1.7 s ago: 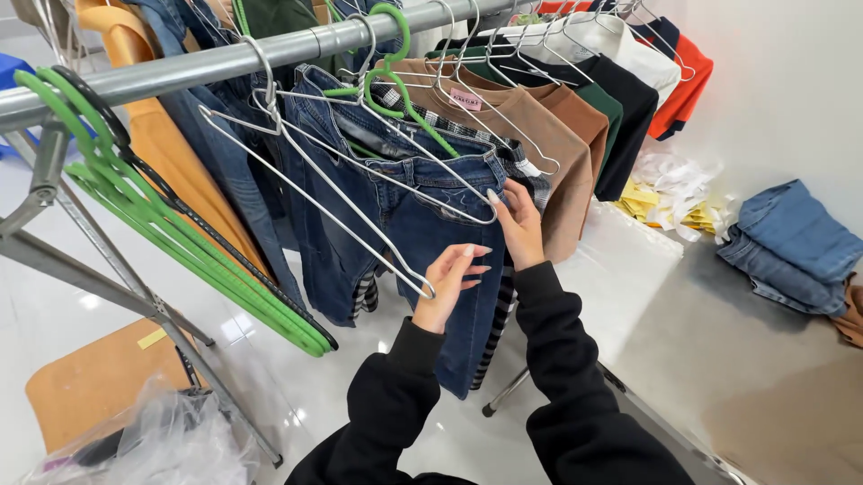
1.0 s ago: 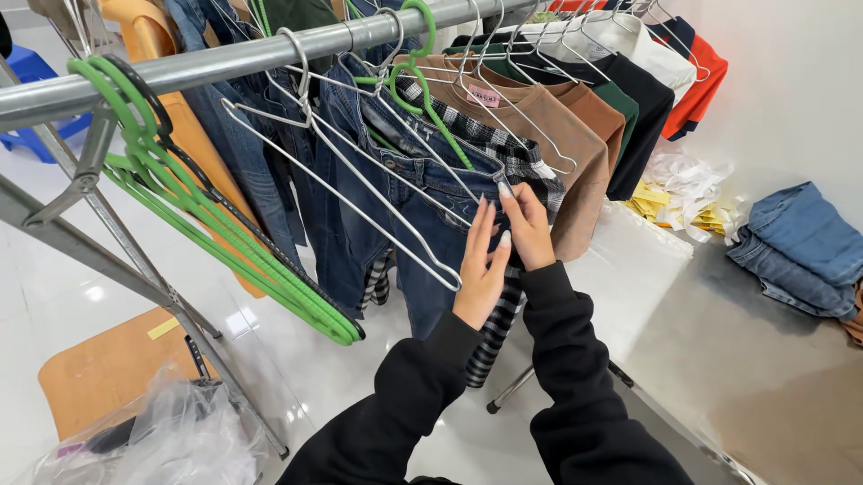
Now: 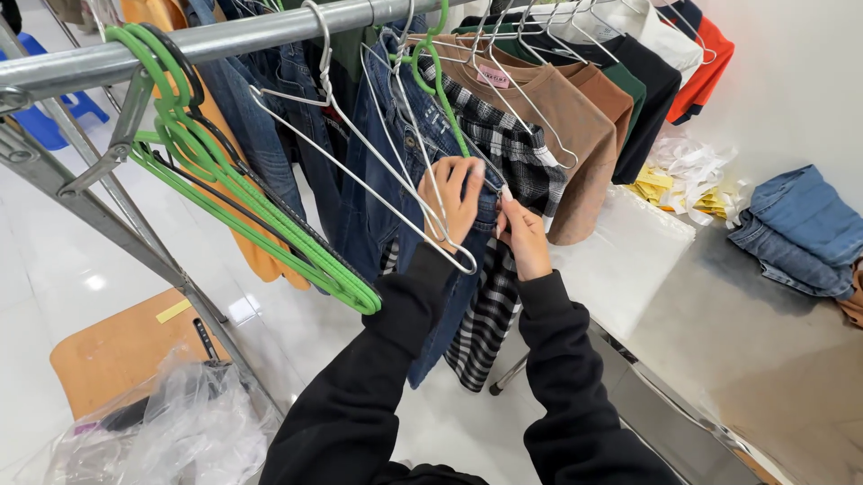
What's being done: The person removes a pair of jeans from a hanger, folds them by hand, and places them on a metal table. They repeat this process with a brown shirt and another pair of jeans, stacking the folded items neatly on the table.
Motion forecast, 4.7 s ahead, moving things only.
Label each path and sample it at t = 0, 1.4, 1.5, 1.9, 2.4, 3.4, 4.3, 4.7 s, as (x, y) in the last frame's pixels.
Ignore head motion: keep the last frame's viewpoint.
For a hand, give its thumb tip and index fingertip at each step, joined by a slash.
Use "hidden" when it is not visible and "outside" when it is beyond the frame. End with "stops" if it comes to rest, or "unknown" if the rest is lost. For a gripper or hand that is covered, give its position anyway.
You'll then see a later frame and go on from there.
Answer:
dark blue jeans: (425, 236) (465, 279) (472, 295) (470, 347) (520, 360) (609, 434) (656, 456) (620, 441)
green plastic hanger: (438, 101) (461, 141) (468, 134) (430, 132) stops
left hand: (482, 169)/(477, 165) (508, 190)/(506, 155) (506, 194)/(496, 155) (463, 230)/(458, 216) (493, 325)/(484, 291) (664, 401)/(652, 404) (659, 377)/(627, 377) (597, 364)/(578, 345)
right hand: (506, 196)/(499, 230) (543, 227)/(536, 248) (542, 221)/(534, 238) (491, 237)/(494, 259) (594, 308)/(623, 309) (637, 415)/(669, 420) (707, 454)/(686, 437) (700, 441)/(727, 402)

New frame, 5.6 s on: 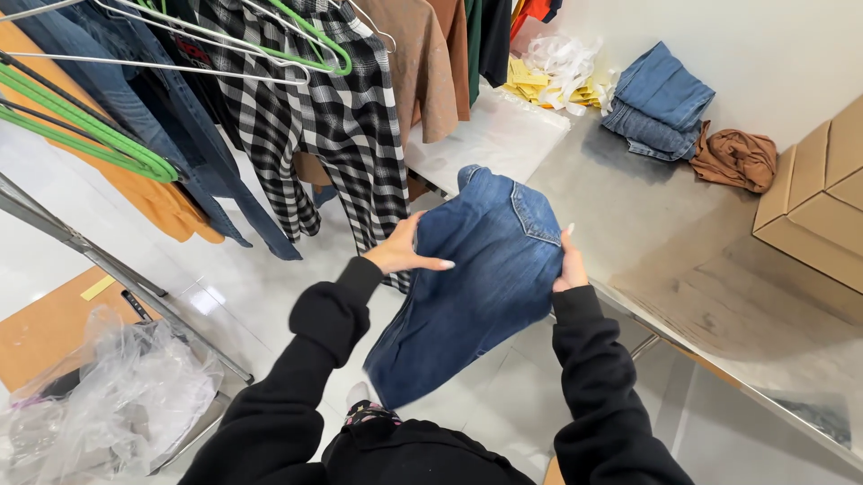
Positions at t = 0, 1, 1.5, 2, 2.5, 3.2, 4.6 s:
dark blue jeans: (472, 276) (473, 306) (473, 279) (481, 249) (463, 274) (487, 243) (492, 212)
left hand: (461, 268)/(433, 212) (462, 224)/(450, 241) (450, 199)/(440, 219) (473, 246)/(437, 208) (460, 199)/(441, 208) (443, 203)/(427, 187) (435, 205)/(445, 207)
right hand: (560, 219)/(536, 227) (511, 250)/(542, 229) (513, 236)/(533, 253) (544, 220)/(532, 236) (528, 258)/(561, 247) (530, 232)/(542, 229) (623, 214)/(568, 205)

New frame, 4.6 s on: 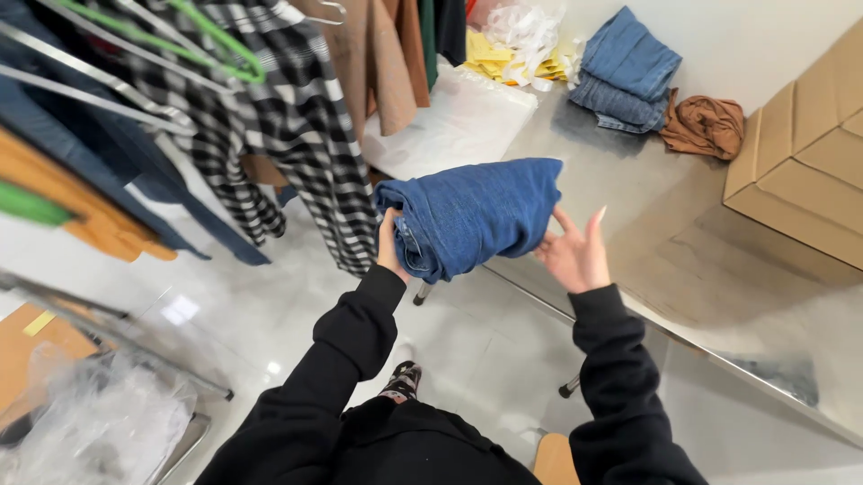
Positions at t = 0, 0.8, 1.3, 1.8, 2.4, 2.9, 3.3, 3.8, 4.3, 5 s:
dark blue jeans: (469, 216) (599, 186) (667, 77) (670, 39) (672, 28) (661, 43) (657, 44) (652, 51) stops
left hand: (407, 213)/(419, 213) (559, 167)/(561, 169) (631, 39)/(646, 51) outside/(627, 13) (676, 4)/outside (661, 22)/(673, 11) (651, 29)/(663, 16) (653, 29)/(658, 10) outside outside
right hand: (608, 211)/(550, 203) (661, 165)/(628, 192) (724, 59)/(695, 84) (694, 31)/(689, 74) (668, 41)/(702, 24) (646, 64)/(682, 38) (643, 59)/(678, 41) (693, 39)/(705, 37) (763, 11)/(765, 3) outside

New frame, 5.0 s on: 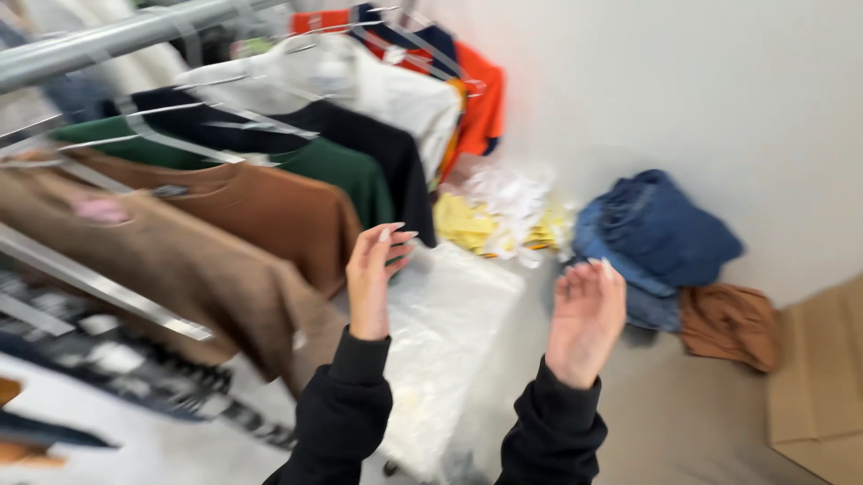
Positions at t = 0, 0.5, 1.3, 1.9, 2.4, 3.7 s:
light brown shirt with pink label: (175, 276) (175, 276) (163, 278) (132, 298) (166, 330) outside
left hand: (386, 233)/(395, 227) (330, 250)/(325, 228) (219, 275)/(215, 259) (194, 270)/(137, 249) (195, 332)/(167, 373) outside
right hand: (606, 269)/(600, 268) (345, 220)/(362, 190) (259, 276)/(251, 260) (245, 321)/(235, 303) (290, 378)/(283, 380) outside

